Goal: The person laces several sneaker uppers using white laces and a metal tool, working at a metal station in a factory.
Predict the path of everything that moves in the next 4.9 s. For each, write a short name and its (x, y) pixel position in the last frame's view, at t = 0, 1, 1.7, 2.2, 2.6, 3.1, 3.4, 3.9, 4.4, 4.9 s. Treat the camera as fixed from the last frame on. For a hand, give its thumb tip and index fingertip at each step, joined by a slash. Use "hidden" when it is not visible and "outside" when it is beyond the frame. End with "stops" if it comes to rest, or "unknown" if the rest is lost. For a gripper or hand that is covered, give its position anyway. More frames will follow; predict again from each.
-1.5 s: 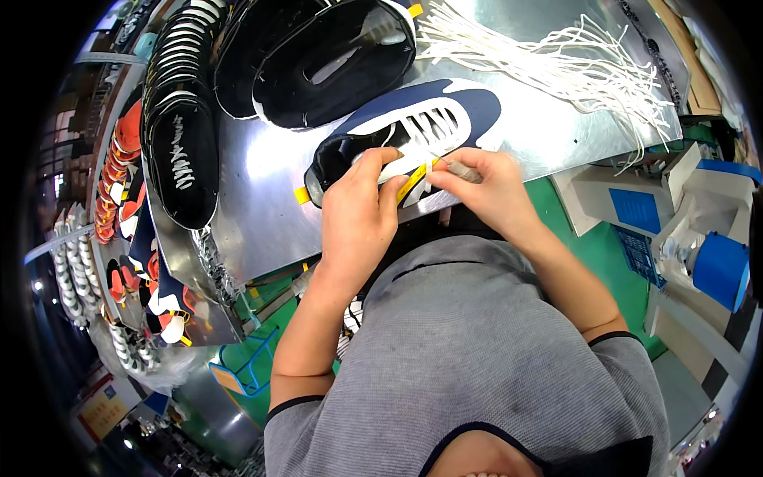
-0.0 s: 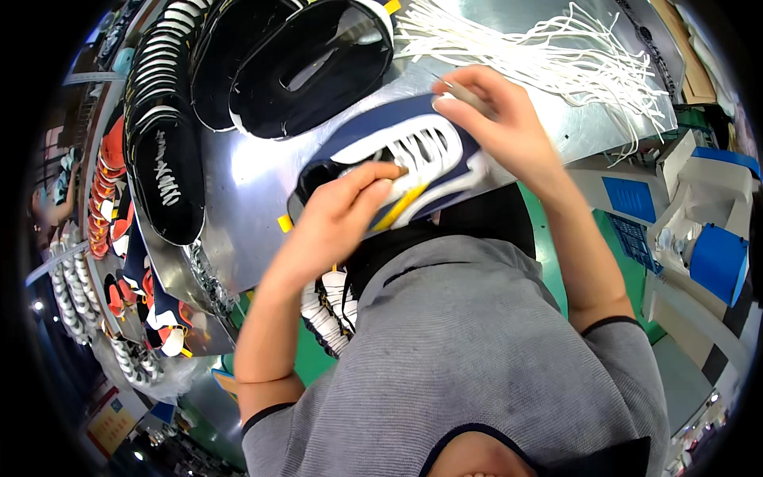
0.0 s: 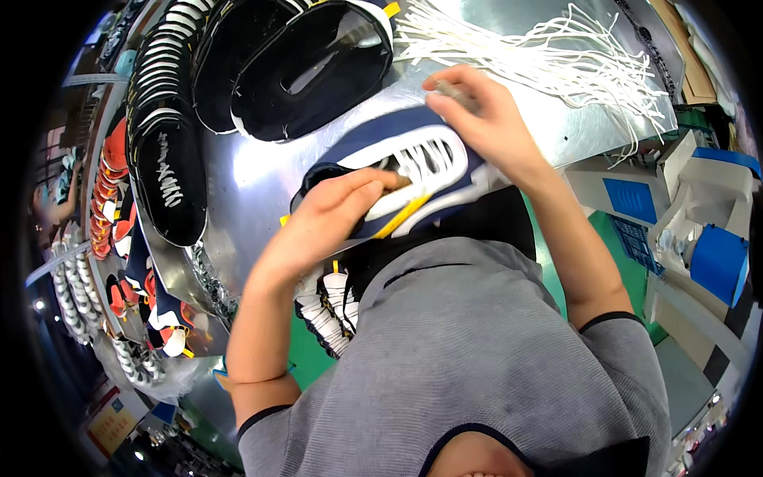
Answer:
navy, white and yellow sneaker upper: (393, 171) (376, 175) (248, 213) (191, 174) (182, 171) (160, 159) (170, 156) stops
navy, white and yellow sneaker upper: (312, 72) (312, 72) (312, 72) (312, 72) (312, 72) (312, 72) (295, 81) (299, 93) (332, 147) (332, 149)
white shoelace: hidden hidden hidden hidden hidden hidden hidden hidden (738, 270) (426, 149)
metal lacing awl: (455, 95) (440, 132) (363, 140) (407, 162) (410, 181) (400, 170) (459, 35) (444, 0) (434, 29) (419, 80)
left hand: (384, 188)/(398, 181) (319, 247)/(309, 241) (255, 237)/(246, 211) (202, 96)/(172, 126) (212, 112)/(185, 103) (196, 98)/(168, 95) (358, 94)/(333, 74) (283, 110)/(282, 75) (236, 212)/(216, 196) (330, 159)/(314, 138)
right hand: (429, 102)/(431, 88) (435, 144)/(439, 124) (344, 151)/(343, 147) (390, 171)/(394, 163) (397, 186)/(393, 176) (385, 176)/(383, 168) (435, 33)/(440, 43) (438, 3)/outside unknown

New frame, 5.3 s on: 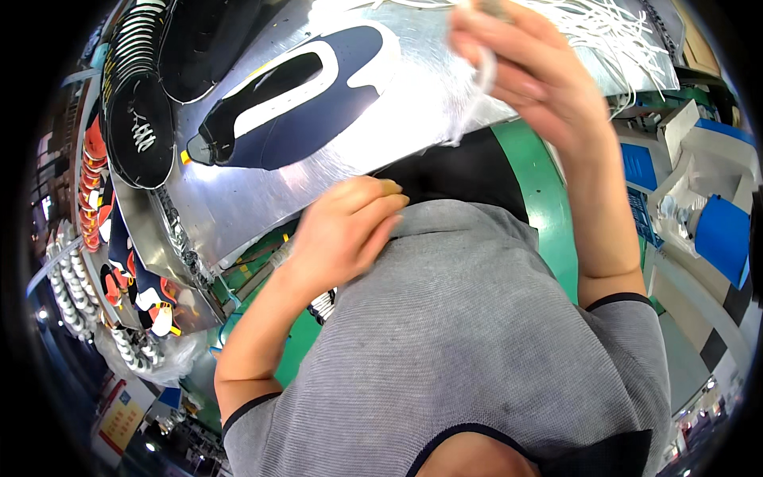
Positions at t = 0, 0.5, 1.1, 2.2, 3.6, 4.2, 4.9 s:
navy, white and yellow sneaker upper: (290, 99) (290, 99) (290, 99) (273, 105) (268, 148) (280, 110) (175, 74)
white shoelace: (479, 86) (630, 212) (642, 241) (330, 120) (357, 156) (371, 135) (298, 73)
metal lacing awl: (491, 10) (496, 126) (487, 232) (342, 75) hidden (387, 22) (486, 196)
left hand: (385, 208)/(385, 180) (380, 217)/(369, 219) unknown

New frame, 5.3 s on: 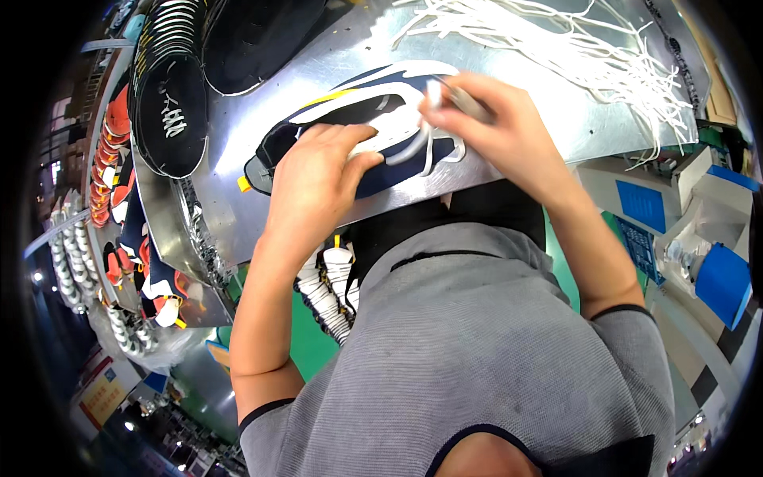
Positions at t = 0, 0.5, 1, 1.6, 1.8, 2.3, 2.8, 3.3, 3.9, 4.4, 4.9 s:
navy, white and yellow sneaker upper: (355, 131) (366, 136) (380, 133) (356, 124) (358, 112) (359, 132) (383, 120) (384, 116) (370, 141) (375, 130) (381, 128)
white shoelace: (423, 131) (429, 109) (422, 100) (430, 198) (422, 165) (412, 167) (343, 126) (402, 125) (410, 127) (417, 142) (422, 147)
metal lacing awl: (467, 104) (446, 102) (430, 139) (560, 73) (495, 67) (482, 90) (520, 82) (509, 79) (448, 82) (438, 113) (420, 110)
left hand: (372, 151)/(362, 133) (406, 123)/(378, 140) (405, 139)/(384, 138) (374, 180)/(376, 165) (375, 154)/(374, 143) (366, 131)/(367, 132) (165, 171)/(165, 168) (325, 117)/(319, 108) (364, 111)/(365, 123) (396, 106)/(385, 98) (398, 116)/(391, 105)
right hand: (434, 121)/(435, 113) (431, 104)/(443, 104) (436, 142)/(447, 141) (512, 101)/(518, 84) (444, 96)/(463, 56) (438, 100)/(457, 78) (476, 84)/(483, 72) (474, 88)/(500, 65) (407, 100)/(410, 76) (411, 116)/(425, 93) (421, 110)/(435, 103)

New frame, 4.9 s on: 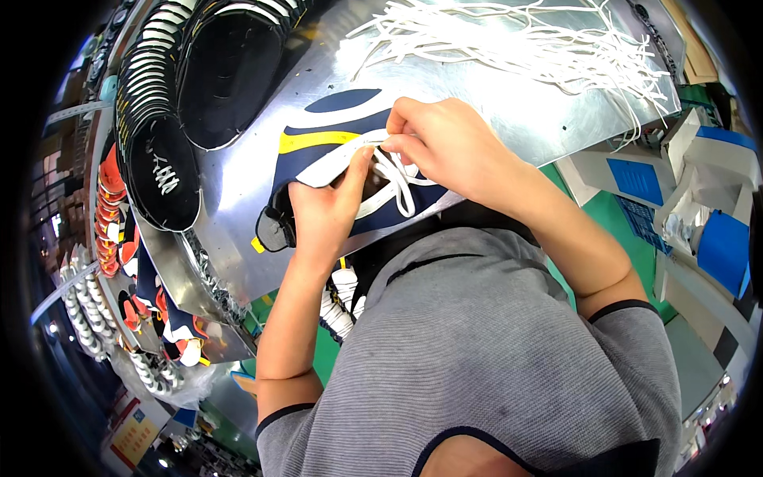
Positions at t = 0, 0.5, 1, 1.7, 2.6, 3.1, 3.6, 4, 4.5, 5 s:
navy, white and yellow sneaker upper: (354, 165) (352, 173) (353, 178) (360, 167) (344, 173) (346, 179) (354, 202) (350, 203) (352, 191) (356, 175)
white shoelace: (396, 176) (397, 180) (401, 177) (387, 155) (367, 152) (377, 209) (397, 196) (403, 199) (388, 212) (375, 161)
metal lacing awl: (389, 141) (386, 123) (383, 108) (423, 175) (390, 180) (374, 183) (387, 141) (382, 144) (404, 148) (423, 152)
left hand: (368, 151)/(361, 139) (359, 162)/(372, 159) (364, 170)/(365, 153) (372, 186)/(357, 178) (381, 201)/(368, 197) (378, 216)/(368, 224) (388, 214)/(333, 166) (364, 183)/(336, 166) (366, 196)/(345, 169) (325, 180)/(311, 155)
right hand: (388, 141)/(402, 130) (380, 135)/(396, 121) (380, 114)/(383, 94) (420, 180)/(420, 158) (380, 180)/(394, 170) (377, 197)/(371, 185) (357, 145)/(352, 138) (366, 160)/(366, 149) (374, 183)/(374, 159) (412, 185)/(425, 155)

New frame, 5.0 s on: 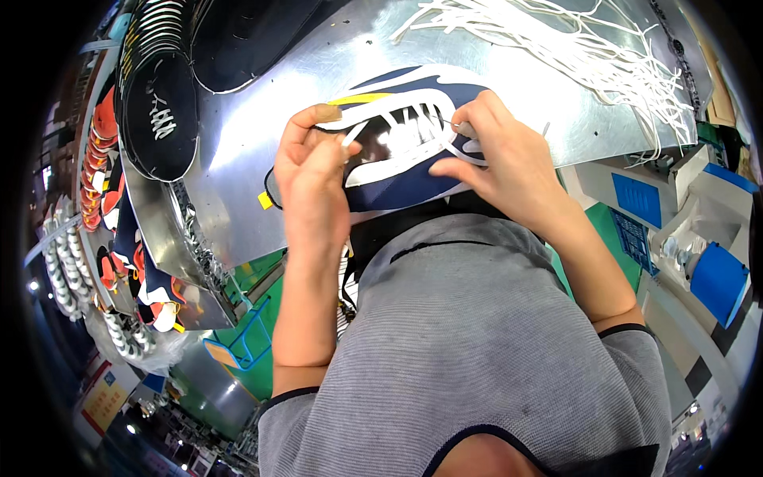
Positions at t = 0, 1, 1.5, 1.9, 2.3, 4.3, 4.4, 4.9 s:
navy, white and yellow sneaker upper: (387, 137) (375, 95) (378, 121) (384, 119) (381, 119) (398, 127) (394, 140) (384, 148)
white shoelace: (411, 126) (421, 113) (417, 103) (437, 116) (439, 99) (438, 151) (439, 150) (429, 151)
metal lacing awl: (463, 128) (459, 219) (450, 82) (458, 145) (461, 151) hidden (535, 51) (444, 93)
left hand: (353, 136)/(340, 107) (397, 134)/(388, 113) (417, 142)/(390, 128) (417, 136)/(394, 134) (418, 136)/(391, 136) (414, 176)/(414, 165) (413, 178)/(412, 153) (418, 132)/(381, 103)
right hand: (445, 159)/(463, 130) (444, 234)/(445, 226) (419, 92)/(423, 74) (461, 149)/(471, 135) (457, 149)/(469, 142) unknown

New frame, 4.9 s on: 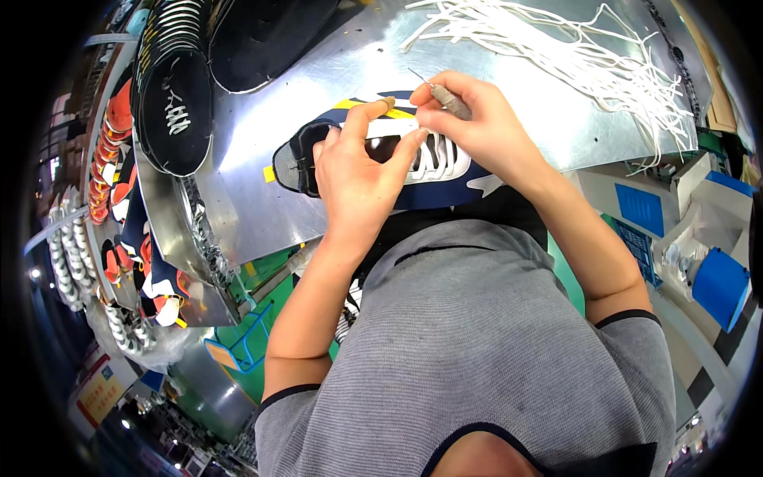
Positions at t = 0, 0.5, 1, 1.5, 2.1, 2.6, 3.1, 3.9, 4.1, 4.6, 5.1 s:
navy, white and yellow sneaker upper: (391, 151) (386, 148) (390, 146) (401, 144) (405, 129) (398, 137) (401, 132) (399, 130) (404, 125) (410, 130) (415, 147)
white shoelace: (434, 155) (434, 161) (430, 152) (414, 141) (434, 124) (427, 115) (434, 114) (425, 113) (425, 110) (426, 116) (442, 136)
metal lacing awl: (448, 100) (464, 136) (479, 109) (442, 138) (493, 170) (456, 146) (444, 165) (433, 161) (430, 159) (460, 123) (489, 91)
left hand: (423, 136)/(389, 108) (415, 142)/(392, 112) (399, 141)/(380, 105) (411, 141)/(403, 103) (393, 154)/(370, 116) (409, 165)/(392, 149) (410, 162)/(394, 147) (401, 166)/(390, 146) (408, 161)/(392, 146) (417, 170)/(409, 151) (394, 177)/(415, 170)
right hand: (421, 114)/(418, 105) (449, 136)/(456, 126) (450, 128)/(449, 110) (426, 145)/(419, 130) (454, 170)/(452, 166) (418, 149)/(426, 152) (443, 167)/(455, 166) (435, 159)/(446, 163) (436, 161)/(445, 165) (430, 157)/(440, 157) (466, 98)/(468, 94)

